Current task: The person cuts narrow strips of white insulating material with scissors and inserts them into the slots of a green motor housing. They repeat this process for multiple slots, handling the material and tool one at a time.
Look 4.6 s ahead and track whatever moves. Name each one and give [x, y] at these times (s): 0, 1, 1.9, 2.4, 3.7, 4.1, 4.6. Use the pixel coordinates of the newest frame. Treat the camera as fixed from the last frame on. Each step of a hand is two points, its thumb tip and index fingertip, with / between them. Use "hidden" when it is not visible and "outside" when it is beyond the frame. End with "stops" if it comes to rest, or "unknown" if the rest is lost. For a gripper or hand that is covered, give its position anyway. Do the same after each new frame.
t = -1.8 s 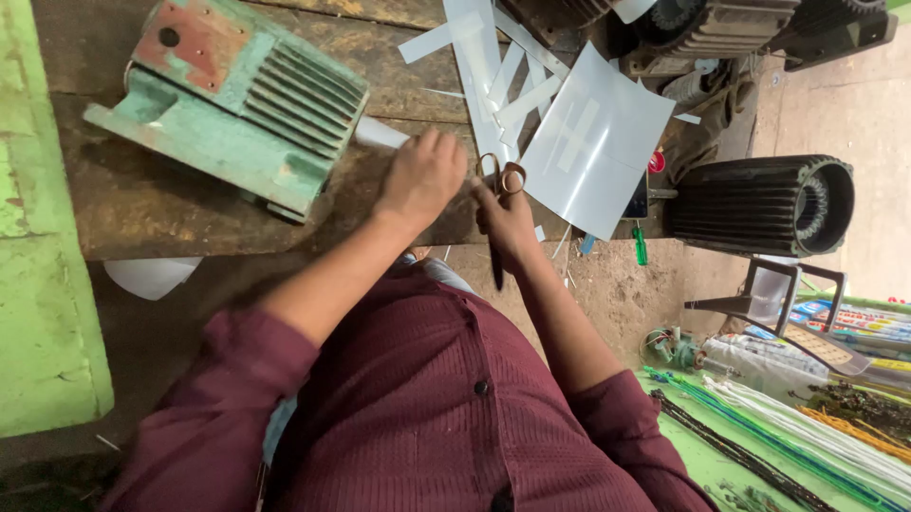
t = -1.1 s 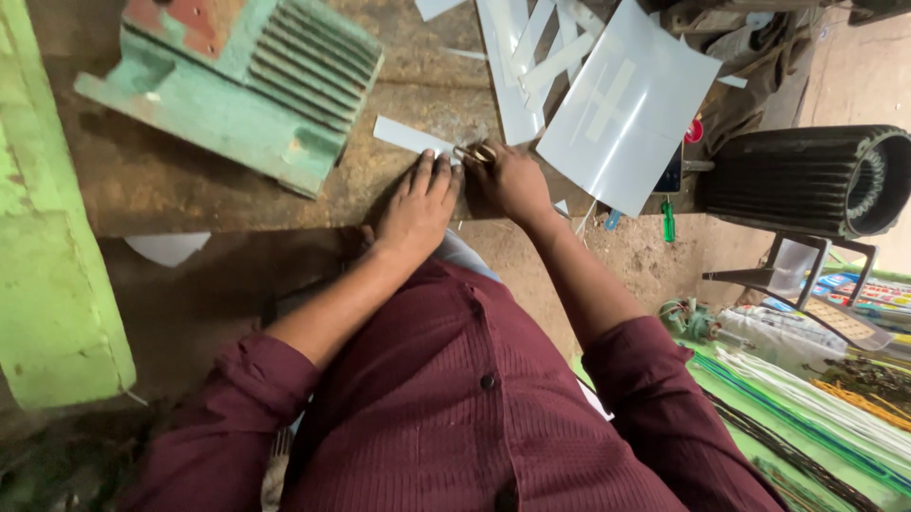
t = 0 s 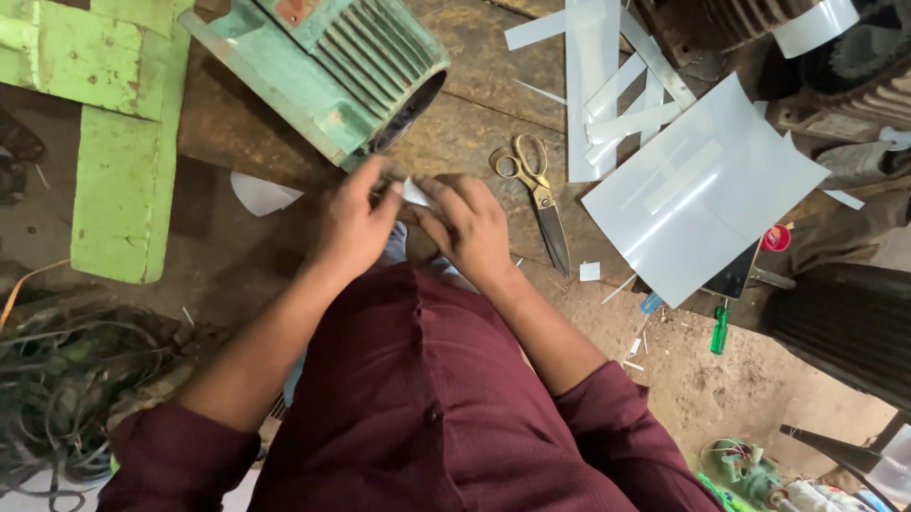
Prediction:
narrow white insulation strip: [416, 192] [409, 122] hidden hidden hidden hidden hidden
narrow white insulation strip: hidden hidden hidden hidden [467, 119] [420, 225] [458, 270]
left hand: [400, 185]/[392, 162] [318, 194]/[313, 181] [301, 152]/[288, 140] [199, 47]/[185, 28] [217, 8]/outside [414, 243]/[409, 214] [447, 258]/[452, 246]
right hand: [420, 214]/[422, 177] [407, 127]/[418, 116] [397, 127]/[406, 112] [408, 143]/[406, 116] [430, 197]/[455, 158] [447, 240]/[445, 226] [469, 303]/[477, 289]

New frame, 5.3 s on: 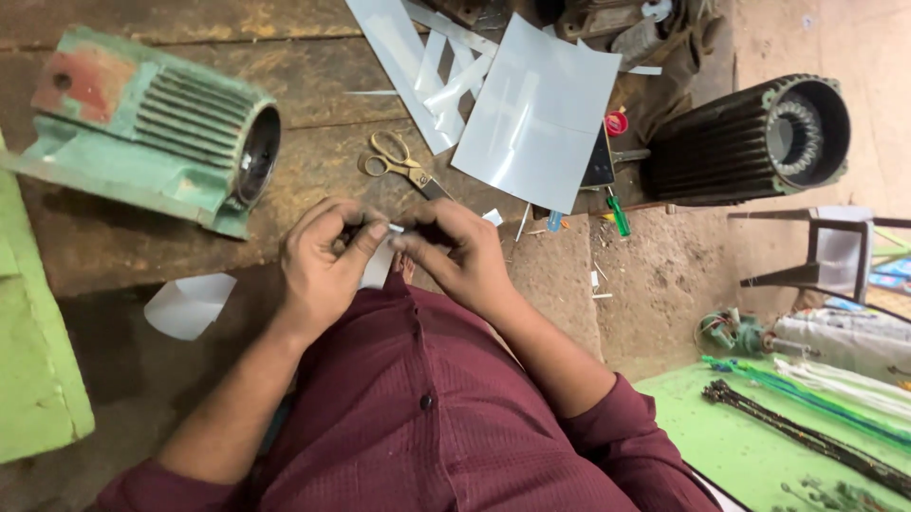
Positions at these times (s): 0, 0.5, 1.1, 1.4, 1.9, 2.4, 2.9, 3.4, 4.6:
brass-handled scissors: [416, 175] [416, 175] [416, 175] [416, 175] [416, 175] [410, 170] [397, 183] [407, 169] [433, 187]
narrow white insulation strip: [384, 250] [327, 218] [296, 245] [329, 227] [347, 245] [318, 186] [321, 185] [316, 185] [357, 203]
left hand: [381, 226]/[377, 220] [318, 228]/[298, 207] [297, 240]/[294, 225] [328, 230]/[328, 219] [339, 226]/[336, 216] [359, 244]/[359, 210] [358, 231]/[359, 196] [358, 212]/[369, 196] [356, 183]/[352, 176]
right hand: [403, 241]/[409, 225] [373, 225]/[369, 199] [303, 262]/[297, 244] [343, 229]/[354, 223] [368, 241]/[371, 231] [384, 179]/[389, 157] [366, 185]/[374, 176] [375, 170]/[384, 161] [376, 184]/[382, 181]

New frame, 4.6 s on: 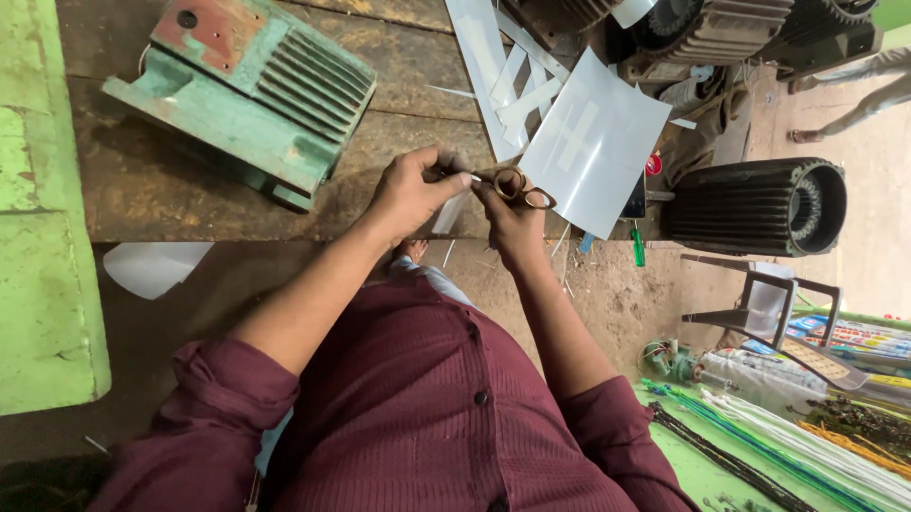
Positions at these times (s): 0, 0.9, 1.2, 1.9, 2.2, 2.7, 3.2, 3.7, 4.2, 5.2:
brass-handled scissors: [512, 196] [461, 194] [480, 157] [482, 164] stops
narrow white insulation strip: [457, 202] [394, 166] [383, 174] [384, 169] [348, 149] [353, 147] [359, 144] [352, 142] hidden hidden
left hand: [467, 183]/[461, 175] [426, 213]/[430, 197] [436, 195]/[449, 180] [354, 217]/[347, 206] [318, 249]/[313, 239] [319, 235]/[314, 229] [292, 233]/[288, 226] [124, 120]/[141, 122] [116, 28]/[180, 47] [145, 94]/[143, 80]
right hand: [477, 186]/[482, 185] [451, 181]/[449, 169] [468, 158]/[486, 143] [382, 182]/[379, 157] [345, 149]/[341, 141] [335, 144]/[338, 138] [351, 152]/[361, 142] [356, 157]/[362, 146] [347, 150]/[358, 139] [496, 108]/[514, 77]

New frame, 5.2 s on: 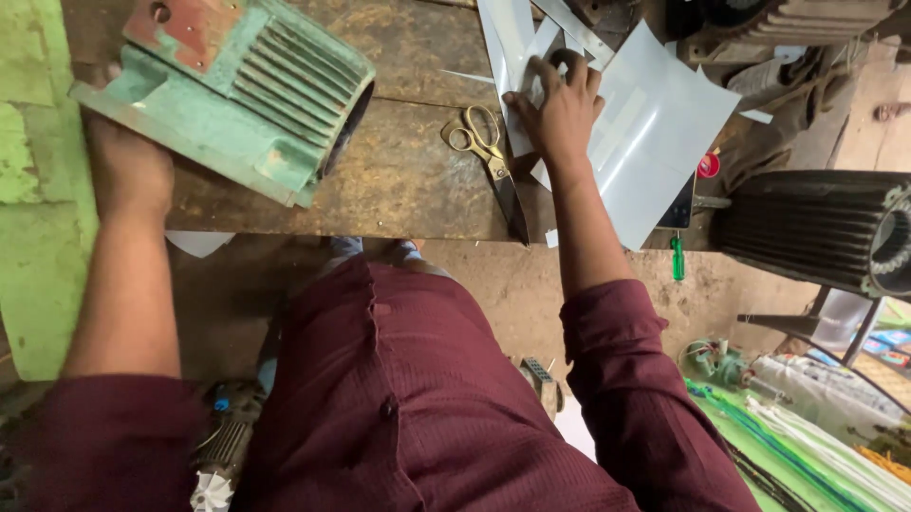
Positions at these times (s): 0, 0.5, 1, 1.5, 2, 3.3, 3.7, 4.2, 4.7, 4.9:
brass-handled scissors: [495, 165] [495, 165] [495, 165] [495, 165] [495, 165] [495, 165] [495, 165] [479, 144] [493, 161] [490, 172]
narrow white insulation strip: [539, 46] [426, 198] [465, 252] [466, 235] [484, 256] [458, 260] [463, 273] [414, 154] [424, 158] [423, 158]
left hand: [130, 90]/[133, 73] [377, 273]/[361, 242] [454, 256]/[463, 248] [479, 229]/[487, 214] [509, 273]/[501, 256] [476, 252]/[483, 243] [473, 257]/[472, 246] [466, 177]/[465, 171] [445, 213]/[457, 181] [443, 218]/[455, 184]
right hand: [514, 101]/[538, 65] [484, 193]/[482, 171] [485, 284]/[488, 269] [500, 253]/[514, 238] [515, 291]/[528, 276] [490, 275]/[509, 269] [487, 278]/[496, 265] [476, 163]/[499, 128] [475, 169]/[480, 157] [469, 181]/[477, 168]

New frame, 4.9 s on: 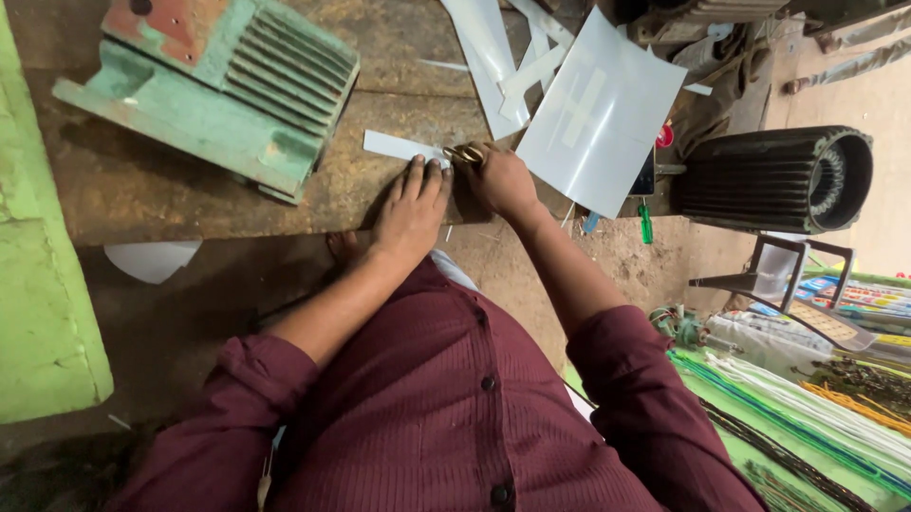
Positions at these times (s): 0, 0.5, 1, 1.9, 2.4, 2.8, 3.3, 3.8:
brass-handled scissors: [471, 156] [493, 154] [522, 191] [465, 156] [460, 157] [466, 138] [481, 155] [481, 155]
narrow white insulation strip: [406, 148] [395, 157] [474, 189] [397, 150] [399, 149] [397, 171] [393, 207] hidden
left hand: [435, 203]/[444, 168] [444, 184]/[460, 170] [469, 184]/[457, 173] [432, 227]/[435, 174] [431, 199]/[437, 179] [437, 159]/[448, 139] [373, 203]/[370, 196] [290, 249]/[288, 236]
right hand: [458, 164]/[463, 151] [479, 143]/[483, 144] [482, 179]/[483, 175] [452, 156]/[460, 147] [457, 160]/[463, 147] [464, 177]/[482, 131] [401, 228]/[396, 190] [329, 143]/[323, 133]

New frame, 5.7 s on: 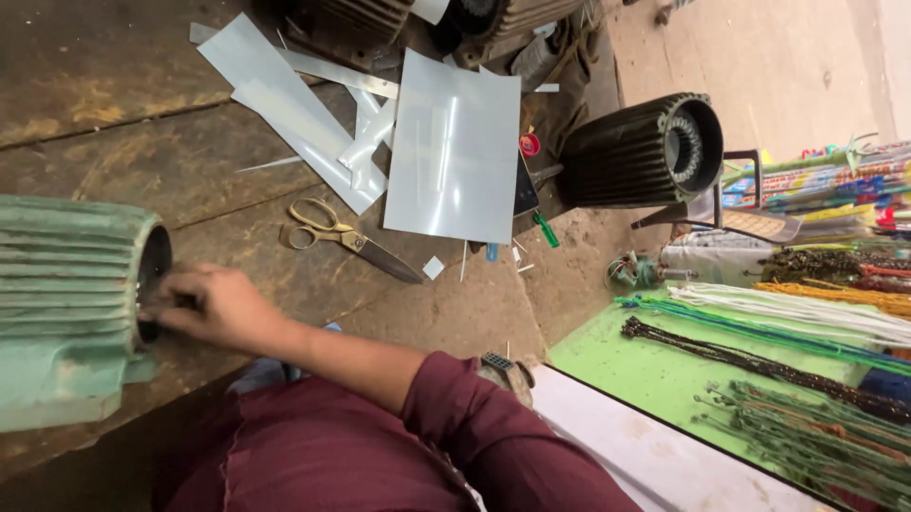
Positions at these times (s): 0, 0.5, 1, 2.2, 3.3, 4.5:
green motor housing: [50, 306] outside [3, 285] hidden outside outside
narrow white insulation strip: hidden hidden hidden [405, 228] [230, 348] [399, 360]
right hand: [151, 318]/[165, 301] [150, 321]/[137, 288] [308, 160]/[318, 139] [407, 201]/[408, 191] [258, 358]/[258, 335] [417, 363]/[415, 343]

